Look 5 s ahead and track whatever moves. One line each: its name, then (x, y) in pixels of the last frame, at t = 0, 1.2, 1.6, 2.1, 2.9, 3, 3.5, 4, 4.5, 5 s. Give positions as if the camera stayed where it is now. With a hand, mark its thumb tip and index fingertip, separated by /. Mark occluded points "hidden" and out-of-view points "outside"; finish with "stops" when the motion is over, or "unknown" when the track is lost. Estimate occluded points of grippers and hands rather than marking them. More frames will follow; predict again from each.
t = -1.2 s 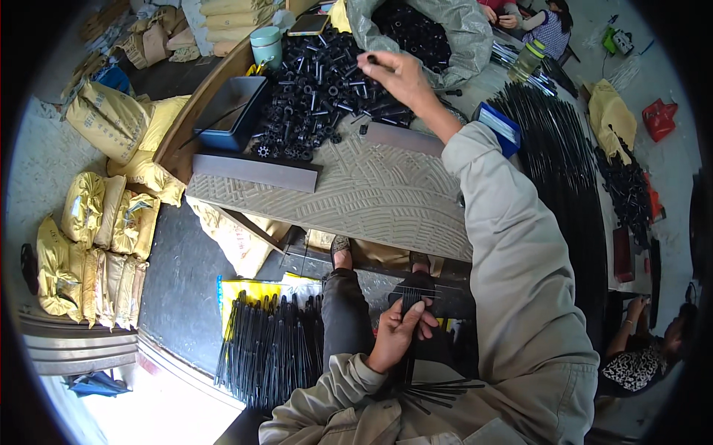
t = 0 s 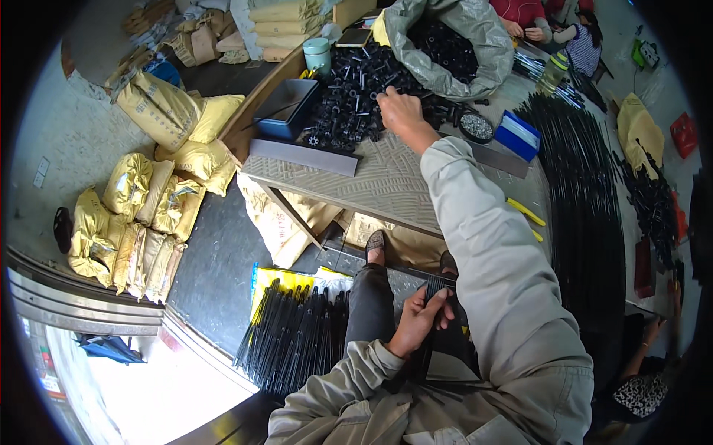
bundle of black umbrella ribs threaded with wire: (427, 345) (454, 371) (456, 376) (454, 374) (443, 369) (442, 370) (443, 377) (445, 379) (444, 377) (435, 378)
long black plastic umbrella runner: (390, 91) (487, 269) (486, 277) (482, 284) (476, 324) (469, 323) (460, 336) (458, 331) (513, 306) (461, 295)
short black plastic umbrella hub: hidden (465, 292) (466, 302) (464, 313) (437, 300) (437, 302) (428, 309) (418, 308) (443, 313) hidden
left hand: (444, 292)/(451, 297) (459, 324)/(458, 311) (459, 334)/(453, 310) (460, 329)/(452, 311) (440, 320)/(435, 304) (438, 321)/(433, 305) (425, 325)/(422, 310) (413, 322)/(414, 304) (437, 320)/(441, 306) (447, 328)/(450, 316)
right hand: (382, 108)/(384, 103) (467, 280)/(461, 276) (464, 295)/(466, 290) (460, 307)/(462, 296) (459, 313)/(452, 308) (445, 321)/(444, 313) (435, 334)/(434, 328) (434, 335)/(434, 331) (532, 285)/(509, 278) (456, 309)/(443, 262)

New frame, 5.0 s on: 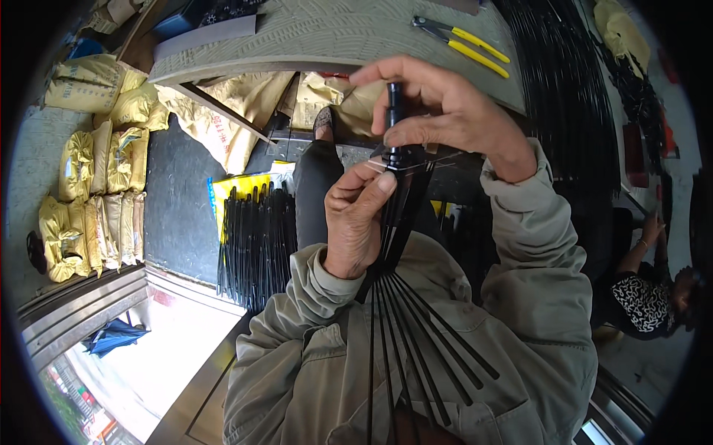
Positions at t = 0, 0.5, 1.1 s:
long black plastic umbrella runner: (393, 120) (378, 115) (374, 116)
left hand: (390, 181)/(392, 163) (377, 172)/(376, 149) (375, 169)/(372, 144)
right hand: (388, 141)/(355, 78) (382, 137)/(346, 78) (375, 134)/(347, 83)

